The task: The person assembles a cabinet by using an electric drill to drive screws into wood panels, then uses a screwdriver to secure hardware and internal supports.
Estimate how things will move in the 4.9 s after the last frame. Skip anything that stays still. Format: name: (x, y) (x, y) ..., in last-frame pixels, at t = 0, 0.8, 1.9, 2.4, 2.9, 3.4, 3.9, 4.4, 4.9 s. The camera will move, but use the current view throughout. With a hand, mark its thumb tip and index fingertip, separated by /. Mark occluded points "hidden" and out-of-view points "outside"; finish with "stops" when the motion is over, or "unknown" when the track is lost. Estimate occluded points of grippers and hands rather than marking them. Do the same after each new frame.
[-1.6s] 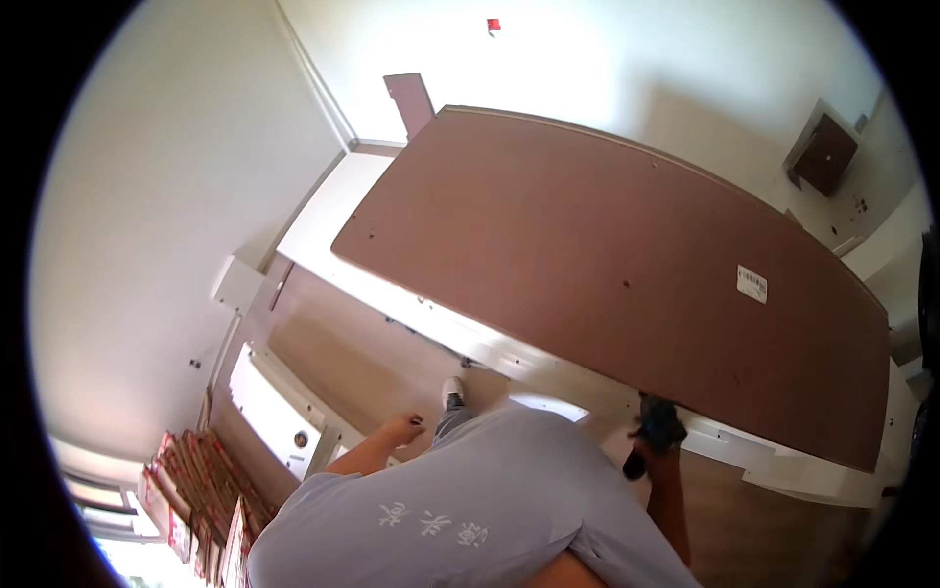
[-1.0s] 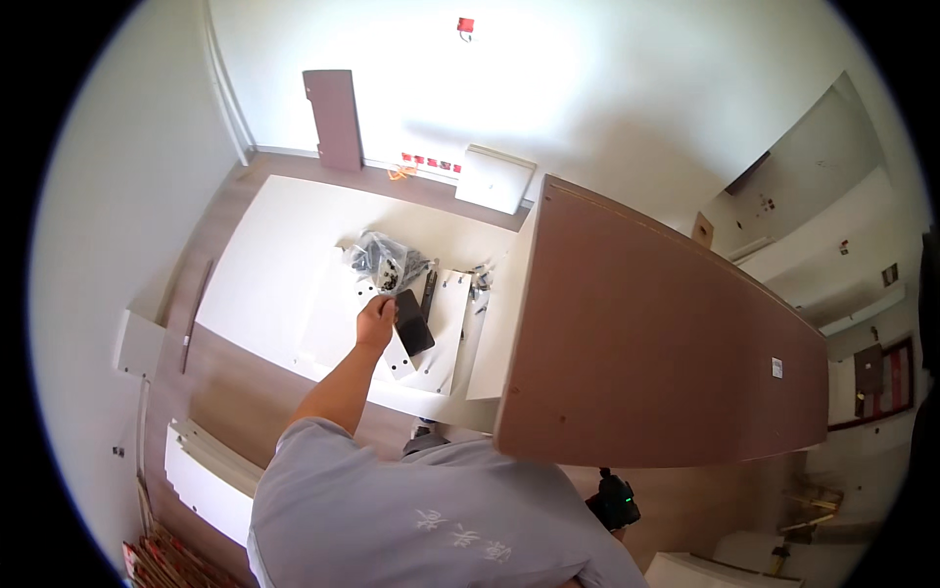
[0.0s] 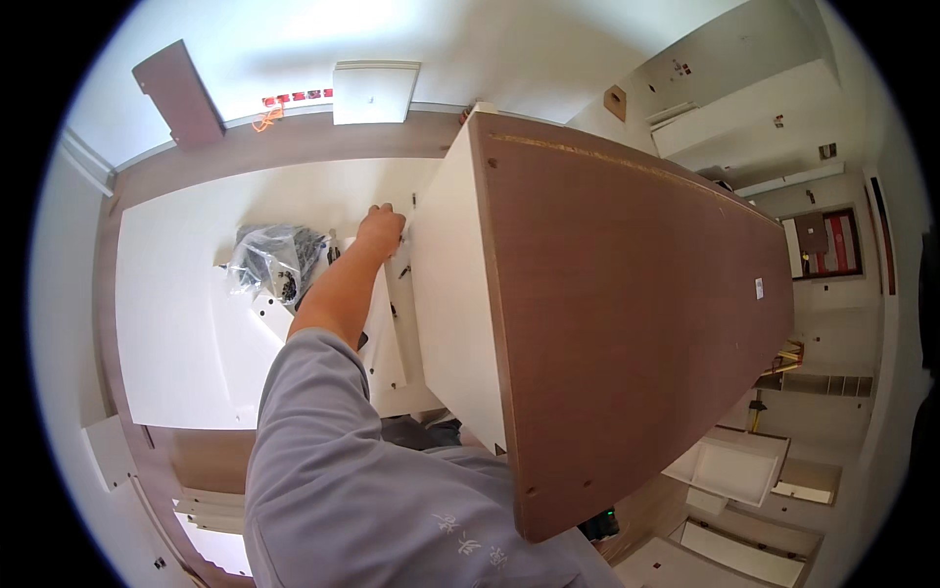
blue cordless drill with red bit: (599, 525) (593, 532) (741, 490) (709, 476) (769, 443) (759, 403) (761, 250) (685, 63) (647, 36)
handful of blue connector screws: hidden (387, 209) (461, 329) (578, 365) (653, 384) (643, 393) (634, 401) (624, 409) hidden
blue connector screw: hidden hidden hidden (552, 329) (638, 340) (636, 368) (586, 256) (499, 179) (496, 172)
left hand: (393, 243)/(397, 230) (390, 219)/(390, 210) (493, 238)/(499, 262) (634, 286)/(632, 310) (670, 409)/(659, 363) (610, 308)/(614, 280) (574, 418)/(580, 399) (623, 427)/(624, 406) (612, 414)/(644, 402)
right hand: (579, 505)/(585, 495) (571, 521)/(578, 509) (692, 520)/(717, 474) (670, 514)/(694, 480) (732, 484)/(760, 430) (736, 457)/(757, 397) (755, 328)/(743, 267) (739, 167)/(682, 113) (705, 131)/(682, 101)

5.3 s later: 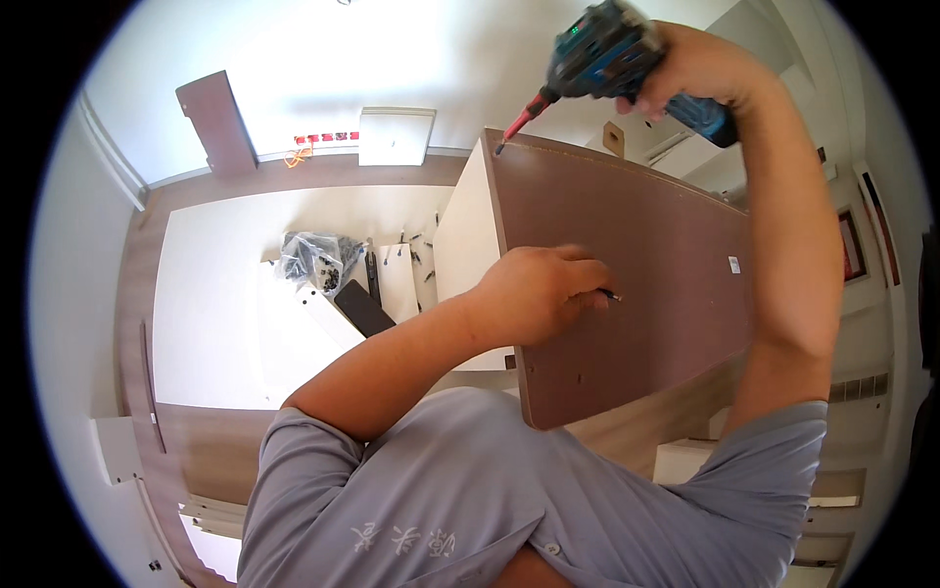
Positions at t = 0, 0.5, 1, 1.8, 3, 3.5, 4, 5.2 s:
blue cordless drill with red bit: (604, 53) (791, 228) (785, 249) (684, 323) (782, 326) (749, 396) (765, 422) (691, 349)
handful of blue connector screws: hidden hidden hidden hidden (442, 330) (488, 363) hidden (478, 262)
blue connector screw: (608, 294) (583, 269) (583, 266) (533, 366) (543, 367) stops
blue connector screw: hidden hidden hidden hidden hidden (498, 307) (561, 334) (579, 374)
left hand: (595, 300)/(607, 283) (589, 285)/(590, 268) (581, 283)/(588, 268) (518, 295)/(509, 329) (440, 310)/(454, 296) (490, 307)/(507, 312) (595, 373)/(594, 348) (505, 257)/(485, 212)
right hand: (649, 113)/(612, 85) (795, 299)/(776, 202) (788, 318)/(783, 216) (715, 364)/(696, 289) (791, 373)/(784, 270) (744, 427)/(729, 348) (750, 431)/(756, 376) (740, 364)/(726, 298)

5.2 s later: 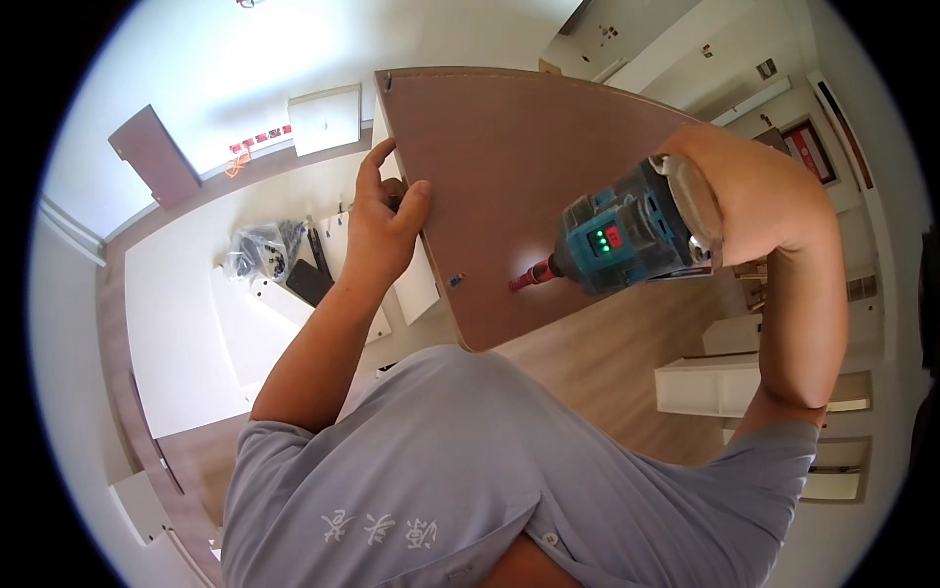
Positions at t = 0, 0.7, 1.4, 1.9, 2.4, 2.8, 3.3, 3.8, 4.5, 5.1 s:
blue cordless drill with red bit: (629, 232) (779, 193) (756, 167) (730, 142) (718, 147) (711, 148) (709, 146) (713, 85) (686, 87) (655, 47)
handful of blue connector screws: (392, 198) (385, 43) (673, 160) (660, 151) (583, 92) hidden hidden hidden hidden hidden
blue connector screw: hidden hidden (635, 159) (634, 159) (670, 197) stops
blue connector screw: hidden hidden hidden hidden hidden hidden (588, 115) (593, 118) (603, 127) (608, 96)
left hand: (416, 186)/(392, 150) (405, 65)/outside (673, 173)/(693, 155) (662, 163)/(681, 147) (596, 103)/(595, 82) (592, 103)/(591, 85) (617, 130)/(615, 121) (615, 133)/(614, 123) (627, 136)/(626, 113) (590, 115)/(579, 105)
right hand: (693, 241)/(654, 167) (776, 230)/(787, 169) (755, 195)/(763, 155) (740, 176)/(732, 129) (740, 170)/(725, 151) (734, 171)/(716, 140) (734, 163)/(718, 145) (731, 120)/(715, 81) (708, 118)/(689, 88) (675, 74)/(665, 67)

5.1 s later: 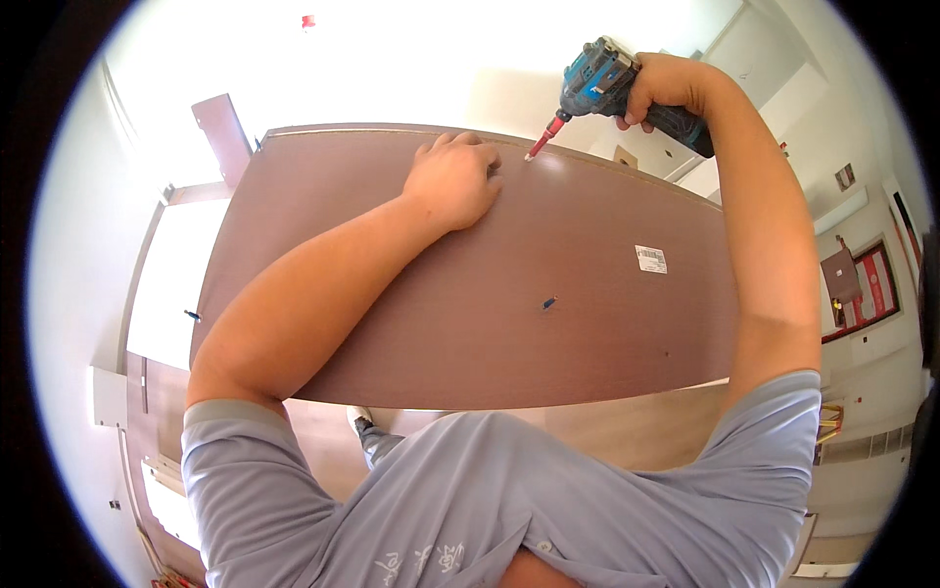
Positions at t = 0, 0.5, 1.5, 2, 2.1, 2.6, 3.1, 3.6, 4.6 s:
blue cordless drill with red bit: (602, 82) (571, 74) (631, 62) (643, 213) (643, 223) (648, 234) (676, 260) (700, 275) (703, 272)
left hand: (494, 182)/(488, 169) (502, 188)/(498, 177) (512, 198)/(509, 188) (201, 160)/(217, 133) (143, 173)/(158, 162) (266, 292)/(270, 289) (316, 245)/(316, 237) (325, 255)/(329, 248) (340, 248)/(334, 244)
right hand: (636, 120)/(625, 113) (622, 107)/(611, 100) (657, 117)/(639, 88) (655, 233)/(662, 193) (656, 239)/(662, 205) (656, 248)/(666, 229) (682, 281)/(692, 260) (704, 286)/(711, 269) (701, 289)/(708, 267)

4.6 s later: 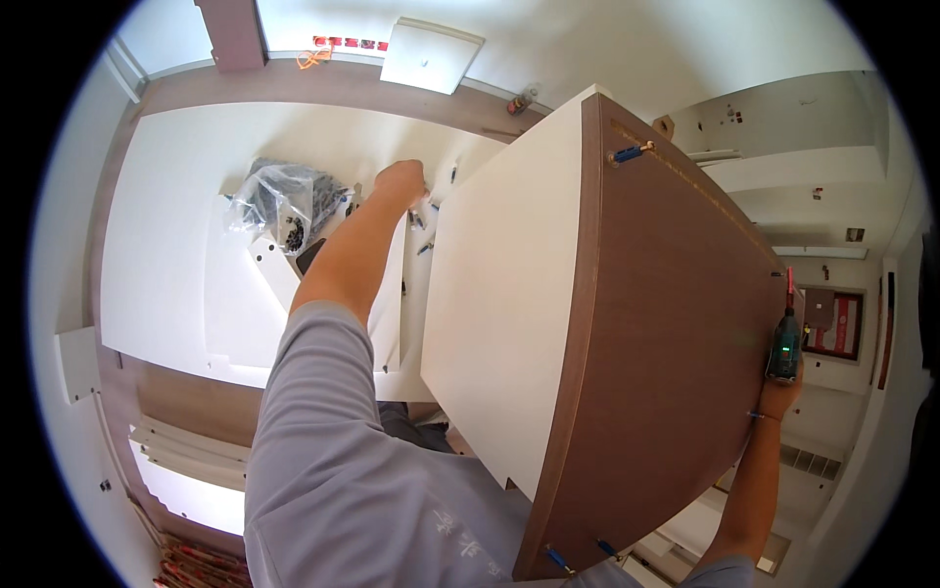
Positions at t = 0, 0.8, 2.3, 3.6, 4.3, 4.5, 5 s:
blue cordless drill with red bit: (786, 348) (781, 348) (779, 341) (774, 337) (788, 387) (796, 412) (748, 480)
handful of blue connector screws: hidden hidden (408, 213) hidden (135, 465) outside hidden
left hand: (427, 192)/(413, 182) (439, 171)/(443, 174) (424, 192)/(422, 197) (398, 221)/(395, 231) (87, 438)/(95, 436) outside (787, 453)/(781, 444)
right hand: (781, 361)/(790, 347) (778, 362)/(788, 351) (778, 358)/(787, 349) (777, 350)/(787, 342) (786, 389)/(808, 375) (790, 413)/(809, 402) (743, 482)/(754, 463)

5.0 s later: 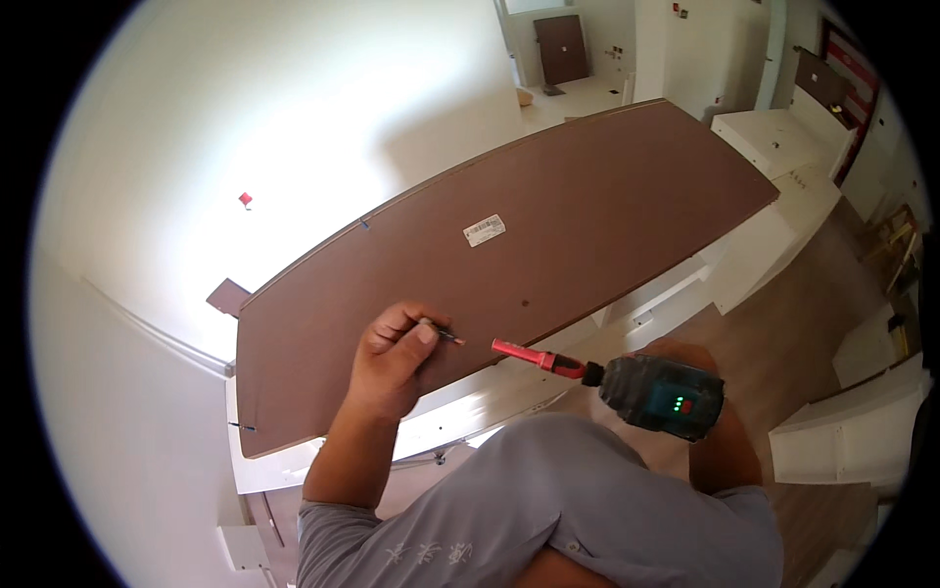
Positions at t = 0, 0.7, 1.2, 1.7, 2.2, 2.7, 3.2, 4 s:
blue cordless drill with red bit: (661, 395) (655, 275) (549, 201) (548, 212) (547, 197) (639, 119) (811, 275) (792, 138)
handful of blue connector screws: hidden hidden hidden hidden hidden (498, 408) (658, 337) hidden
blue connector screw: (446, 335) (530, 291) (515, 306) (511, 304) (522, 305) (521, 294) stops
blue connector screw: hidden hidden hidden hidden hidden hidden (663, 316) (738, 180)
left hand: (425, 324)/(439, 320) (485, 402)/(502, 396) (448, 379)/(460, 384) (445, 373)/(457, 379) (450, 373)/(456, 388) (492, 382)/(505, 378) (642, 304)/(653, 308) (690, 242)/(684, 268)
right hand: (644, 404)/(637, 361) (659, 329)/(660, 273) (604, 233)/(573, 203) (600, 236)/(566, 210) (606, 220)/(576, 197) (689, 155)/(634, 96) (803, 255)/(785, 241) (813, 158)/(796, 121)

